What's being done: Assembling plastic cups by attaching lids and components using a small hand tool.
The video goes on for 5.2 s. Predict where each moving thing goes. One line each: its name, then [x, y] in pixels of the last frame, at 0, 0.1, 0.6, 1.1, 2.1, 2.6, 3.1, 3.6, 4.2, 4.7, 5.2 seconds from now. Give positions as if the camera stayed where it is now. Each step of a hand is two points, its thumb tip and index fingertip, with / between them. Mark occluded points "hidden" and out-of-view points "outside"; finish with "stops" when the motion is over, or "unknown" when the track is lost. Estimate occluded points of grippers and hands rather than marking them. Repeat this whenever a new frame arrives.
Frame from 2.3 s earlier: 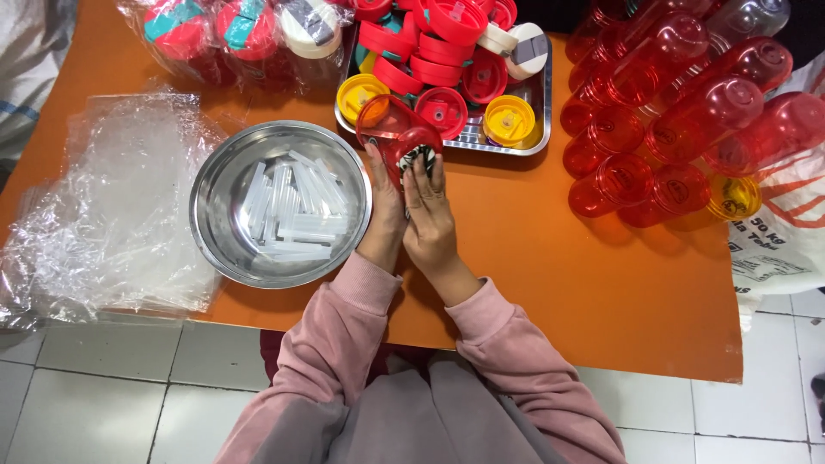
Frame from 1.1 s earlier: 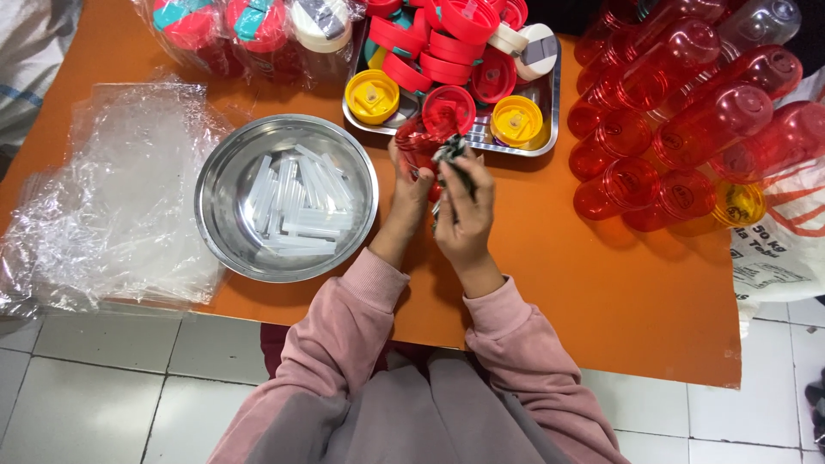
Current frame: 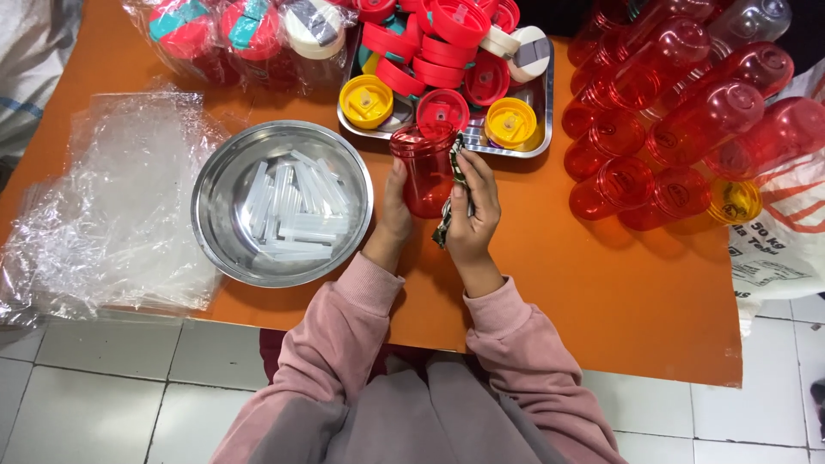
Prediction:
translucent red plastic cup: [424, 169] [420, 166] [423, 170] [424, 177] [394, 149] [399, 148] [410, 155] [444, 176] [445, 185] stops
green and white patterned cloth: [455, 183] [449, 182] [449, 176] [457, 187] [440, 213] [433, 187] [452, 198] [472, 229] [467, 235] [459, 243] [459, 243]
left hand: [404, 155]/[418, 130] [395, 151]/[408, 123] [406, 153]/[418, 133] [388, 153]/[425, 122] [358, 144]/[386, 129] [362, 143]/[389, 129] [416, 152]/[383, 140] [469, 205]/[420, 153] [383, 219]/[387, 183] [305, 252]/[299, 227] [300, 249]/[291, 227]
right hand: [459, 186]/[459, 158] [454, 186]/[454, 159] [454, 180]/[451, 153] [463, 187]/[462, 158] [430, 184]/[431, 170] [428, 187]/[423, 171] [460, 180]/[458, 163] [477, 177]/[482, 175] [434, 179]/[425, 170] [334, 252]/[324, 234] [322, 239]/[318, 229]

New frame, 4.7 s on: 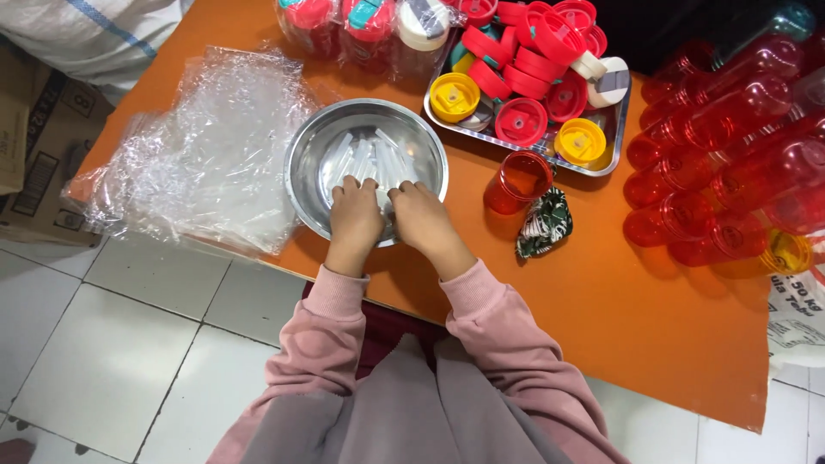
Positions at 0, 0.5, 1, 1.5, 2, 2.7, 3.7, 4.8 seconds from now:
green and white patterned cloth: [545, 222] [545, 222] [545, 222] [545, 222] [553, 187] [601, 183] [566, 155] [588, 173]
clear plastic straw: hidden hidden [401, 174] [451, 156] [551, 127] [551, 152] [523, 147] [558, 184]
left hand: [374, 216]/[373, 192] [374, 209]/[370, 189] [392, 174]/[403, 166] [440, 153]/[454, 152] [553, 126]/[564, 117] [575, 172]/[578, 147] [549, 140]/[550, 141] [591, 202]/[594, 165]
right hand: [402, 219]/[395, 202] [395, 205]/[392, 195] [401, 182]/[402, 175] [542, 161]/[539, 144] [554, 197]/[562, 178] [577, 177]/[599, 173] [588, 165]/[589, 164] [605, 180]/[598, 190]

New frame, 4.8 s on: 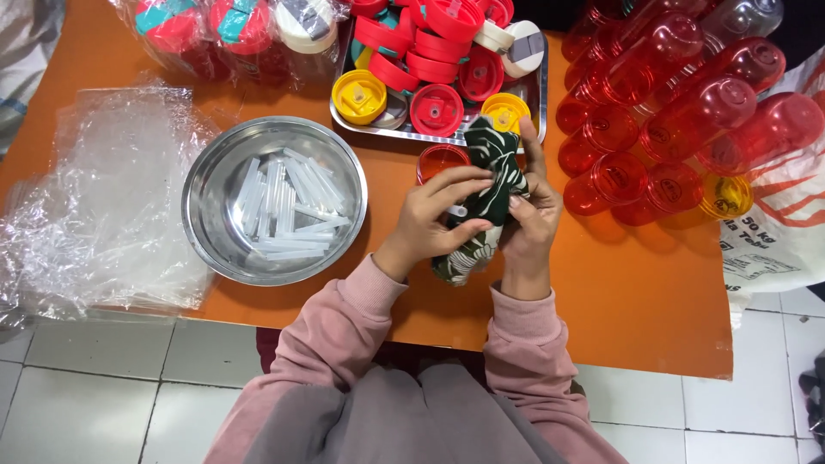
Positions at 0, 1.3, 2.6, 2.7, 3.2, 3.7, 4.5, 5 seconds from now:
green and white patterned cloth: [487, 193] [459, 176] [446, 200] [444, 200] [437, 171] [449, 198] [465, 224] [426, 224]
clear plastic straw: [456, 210] [428, 203] [444, 153] [443, 152] [426, 143] [436, 159] [457, 176] [427, 146]
left hand: [495, 225]/[490, 184] [453, 183]/[449, 174] [434, 170]/[444, 145] [429, 170]/[440, 146] [411, 165]/[425, 145] [423, 162]/[446, 154] [451, 188]/[464, 163] [411, 166]/[422, 178]
right hand: [509, 196]/[506, 205] [462, 194]/[474, 173] [444, 192]/[451, 170] [439, 182]/[440, 167] [422, 154]/[423, 140] [449, 155]/[456, 135] [480, 159]/[474, 153] [422, 173]/[419, 160]

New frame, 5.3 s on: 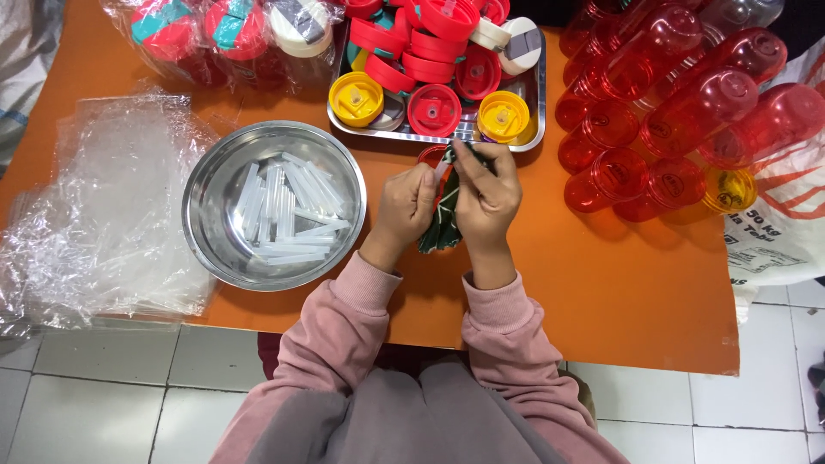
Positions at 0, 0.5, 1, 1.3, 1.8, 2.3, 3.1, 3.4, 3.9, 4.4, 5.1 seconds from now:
green and white patterned cloth: [445, 206] [433, 206] [434, 207] [445, 206] [448, 200] [442, 200] [451, 213] [438, 227] [456, 230] [449, 228] [428, 222]
clear plastic straw: [441, 169] [439, 149] [437, 151] [441, 168] [445, 163] [430, 168] [446, 168] [435, 155] [451, 173] [460, 162] [394, 136]
left hand: [429, 173]/[432, 196] [422, 169]/[424, 191] [419, 167]/[422, 188] [444, 169]/[442, 174] [428, 167]/[447, 189] [412, 159]/[430, 200] [424, 163]/[432, 204] [428, 164]/[431, 166] [433, 173]/[436, 207] [437, 167]/[443, 171] [398, 147]/[420, 137]
right hand: [461, 159]/[454, 141] [443, 165]/[431, 153] [437, 166]/[425, 154] [464, 154]/[456, 135] [471, 152]/[462, 131] [452, 158]/[446, 140] [470, 155]/[470, 137] [441, 161]/[437, 148] [451, 174]/[444, 166] [464, 164]/[464, 154] [418, 174]/[422, 160]

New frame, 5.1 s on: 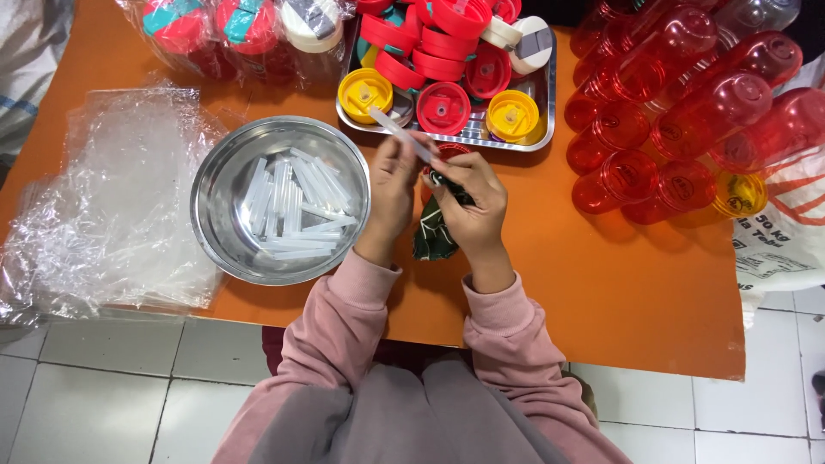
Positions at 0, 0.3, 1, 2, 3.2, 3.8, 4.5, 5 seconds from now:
green and white patterned cloth: [436, 222] [440, 213] [454, 207] [459, 215] [454, 223] [448, 227] [442, 223] [458, 219]
clear plastic straw: [402, 135] [443, 134] [454, 169] [459, 162] [454, 176] [462, 160] [458, 141] [467, 154]
left hand: [406, 147]/[428, 137] [420, 156]/[442, 145] [450, 175]/[459, 162] [451, 172]/[461, 163] [439, 171]/[439, 209] [432, 163]/[436, 202] [432, 169]/[439, 187] [450, 175]/[448, 197]
right hand: [427, 173]/[431, 160] [448, 163]/[452, 150] [469, 154]/[468, 145] [489, 155]/[491, 140] [483, 160]/[474, 151] [476, 157]/[465, 154] [443, 165]/[456, 170] [476, 153]/[472, 164]

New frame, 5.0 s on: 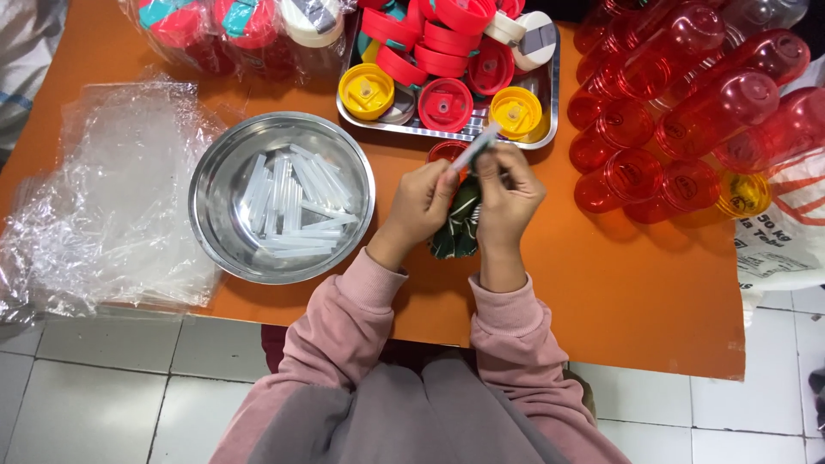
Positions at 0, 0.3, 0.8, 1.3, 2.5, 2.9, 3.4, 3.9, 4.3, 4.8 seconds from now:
green and white patterned cloth: [462, 217] [458, 215] [477, 205] [518, 218] [502, 196] stops
clear plastic straw: [472, 151] [479, 149] [490, 157] [532, 152] [475, 204] stops
red lid with teal flap: [445, 104] [445, 104] [445, 104] [445, 104] [445, 104] [439, 100] [462, 93] [483, 77] [424, 107] [417, 135]
left hand: [453, 172]/[451, 195] [447, 164]/[432, 200] [458, 164]/[441, 205] [423, 137]/[424, 132] [408, 127]/[418, 118] [420, 124]/[413, 106] [412, 124]/[432, 95] [419, 151]/[438, 97] [385, 157]/[379, 88] [373, 137]/[386, 98]
right hand: [480, 150]/[476, 161] [462, 161]/[465, 168] [521, 147]/[516, 142] [537, 138]/[529, 144] [504, 142]/[504, 133] [462, 119]/[456, 97] [480, 113]/[480, 97] [508, 102]/[507, 83] [442, 171]/[433, 154] [513, 156]/[522, 152]

